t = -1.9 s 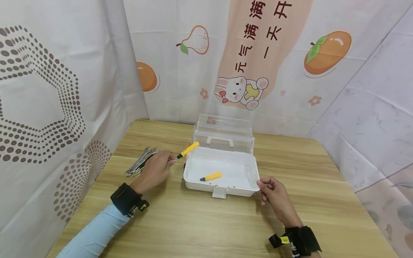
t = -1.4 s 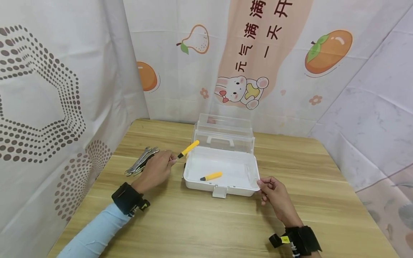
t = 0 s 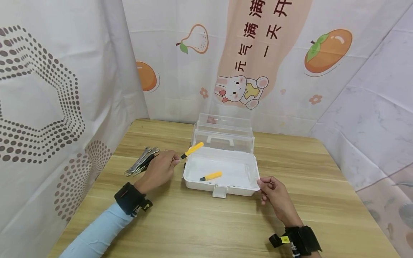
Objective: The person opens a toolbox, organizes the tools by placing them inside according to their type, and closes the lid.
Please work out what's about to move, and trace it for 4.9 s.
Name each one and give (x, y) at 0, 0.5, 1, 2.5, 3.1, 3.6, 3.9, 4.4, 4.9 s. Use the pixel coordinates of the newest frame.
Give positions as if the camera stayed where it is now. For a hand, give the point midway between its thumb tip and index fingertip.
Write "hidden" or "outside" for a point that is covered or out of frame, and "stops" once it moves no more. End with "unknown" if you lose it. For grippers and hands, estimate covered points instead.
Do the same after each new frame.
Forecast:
yellow-handled screwdriver: (188, 153) (189, 153) (191, 154) (195, 155) (198, 156) (200, 157) (202, 157) (203, 160) (205, 163)
left hand: (181, 161) (181, 161) (183, 162) (187, 163) (190, 163) (192, 164) (194, 163) (195, 166) (197, 168)

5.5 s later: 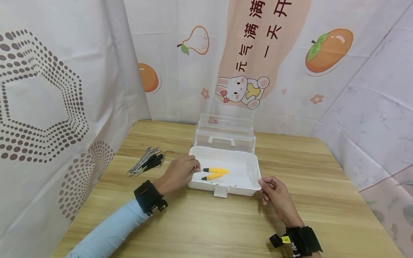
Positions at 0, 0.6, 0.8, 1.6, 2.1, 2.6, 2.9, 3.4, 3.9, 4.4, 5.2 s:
yellow-handled screwdriver: (211, 170) (212, 179) stops
yellow-handled screwdriver: hidden hidden hidden (186, 164) (185, 165) (179, 168) (178, 166) (174, 154) (181, 149) (185, 150) (187, 151)
left hand: (201, 171) (205, 177) (205, 177) (185, 165) (182, 176) (174, 181) (170, 179) (166, 168) (173, 160) (176, 160) (178, 160)

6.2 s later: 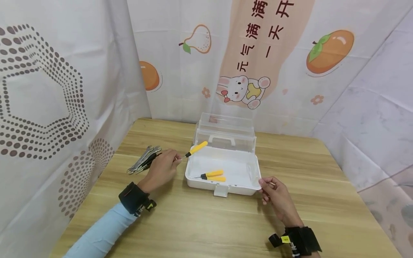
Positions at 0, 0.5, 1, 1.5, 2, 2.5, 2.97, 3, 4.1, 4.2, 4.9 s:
yellow-handled screwdriver: (192, 152) (193, 153) (194, 152) (195, 151) (197, 152) (199, 152) (199, 154) (200, 154) (203, 155) stops
left hand: (183, 161) (183, 161) (184, 160) (185, 160) (187, 160) (189, 161) (190, 162) (190, 162) (194, 163) stops

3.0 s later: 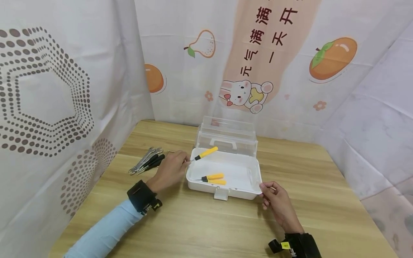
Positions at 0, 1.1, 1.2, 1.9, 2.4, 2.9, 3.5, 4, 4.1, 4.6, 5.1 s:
yellow-handled screwdriver: (201, 156) (204, 157) (205, 157) (207, 158) (210, 159) (211, 162) (212, 167) (212, 170) (212, 172) (208, 166) (208, 166)
left hand: (192, 164) (195, 165) (196, 165) (197, 165) (200, 166) (201, 167) (201, 170) (203, 171) (204, 172) (196, 166) (152, 165)

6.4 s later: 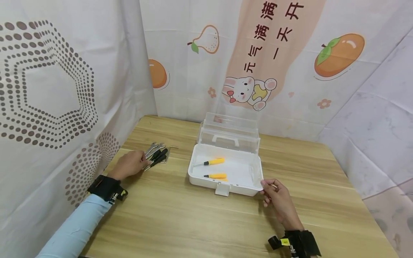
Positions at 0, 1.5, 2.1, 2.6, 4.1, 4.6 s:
silver open-end wrench: (146, 153) (148, 153) (149, 149) (154, 144) (163, 141) (165, 141)
left hand: (148, 164) (142, 164) (140, 160) (145, 153) (153, 149) (154, 149)

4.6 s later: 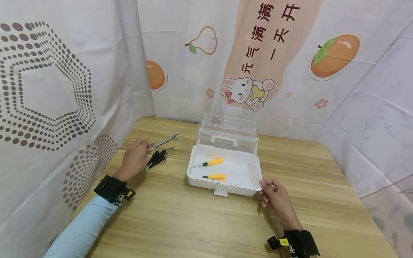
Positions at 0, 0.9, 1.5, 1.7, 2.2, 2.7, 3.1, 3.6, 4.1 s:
silver open-end wrench: (163, 142) (167, 142) (171, 141) (172, 142) (174, 142) (175, 142) (177, 142) (178, 142) (180, 142)
left hand: (153, 150) (157, 149) (160, 149) (160, 149) (162, 149) (163, 149) (165, 149) (167, 149) (169, 149)

